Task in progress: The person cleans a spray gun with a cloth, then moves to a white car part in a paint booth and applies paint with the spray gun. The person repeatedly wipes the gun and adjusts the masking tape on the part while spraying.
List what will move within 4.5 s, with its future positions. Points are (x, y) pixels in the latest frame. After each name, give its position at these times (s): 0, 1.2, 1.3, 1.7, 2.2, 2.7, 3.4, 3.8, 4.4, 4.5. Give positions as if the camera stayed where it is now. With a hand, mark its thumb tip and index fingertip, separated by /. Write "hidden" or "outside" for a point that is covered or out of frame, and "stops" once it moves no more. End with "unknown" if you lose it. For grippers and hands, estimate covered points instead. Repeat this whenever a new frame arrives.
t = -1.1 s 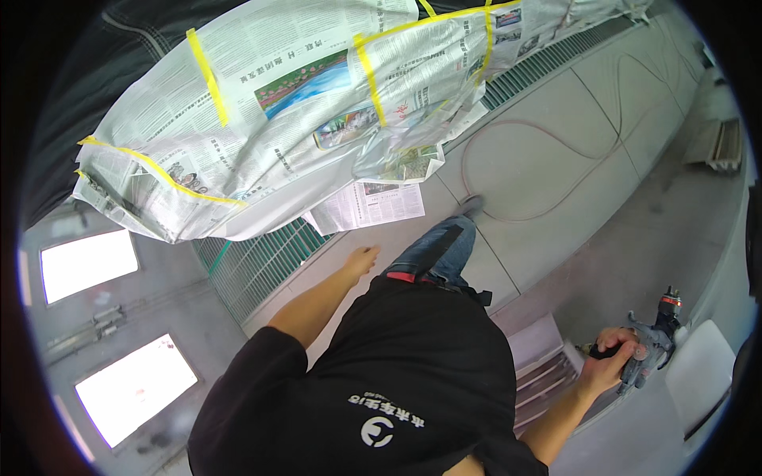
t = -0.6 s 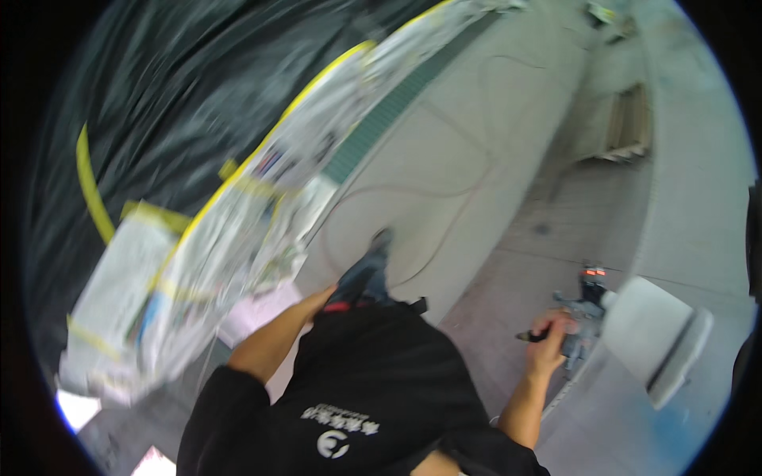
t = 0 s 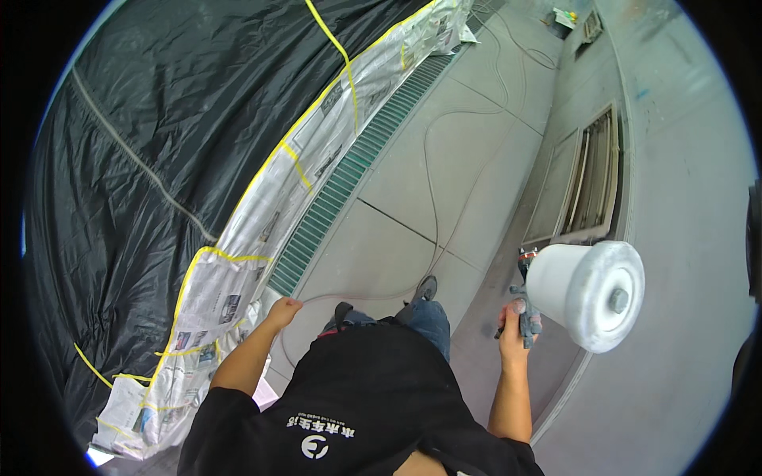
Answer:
spray gun with white paint cup: (566, 292) (469, 155) (467, 157) (467, 161) (465, 160) (461, 158) (459, 159) (470, 162) stops
left hand: (302, 304)/(297, 308) (367, 232)/(353, 221) (368, 229)/(353, 221) (375, 219)/(359, 216) (379, 216)/(362, 214) (380, 219)/(362, 217) (379, 223)/(364, 217) (378, 221)/(363, 218) stops
right hand: (512, 303)/(508, 311) (453, 171)/(455, 175) (452, 173)/(454, 178) (452, 176)/(455, 182) (454, 177)/(456, 182) (454, 175)/(456, 181) (455, 173)/(457, 179) (459, 180)/(460, 185) (452, 182)/(453, 184) (452, 182)/(453, 185)

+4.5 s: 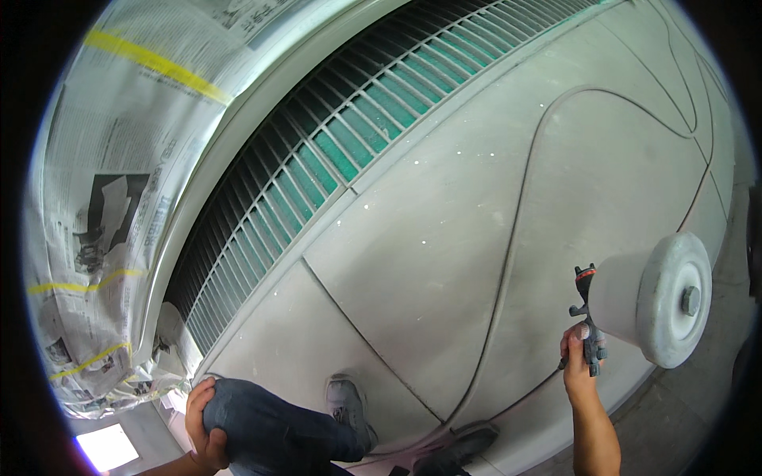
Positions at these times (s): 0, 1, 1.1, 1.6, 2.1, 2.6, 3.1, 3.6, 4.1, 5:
spray gun with white paint cup: (633, 302) (656, 332) (691, 374) hidden hidden hidden hidden hidden hidden hidden
left hand: (221, 429)/(210, 392) (257, 429)/(254, 390) (260, 436)/(255, 400) outside/(213, 420) unknown
right hand: (573, 332)/(570, 339) (572, 390)/(567, 379) (599, 455)/(597, 445) unknown

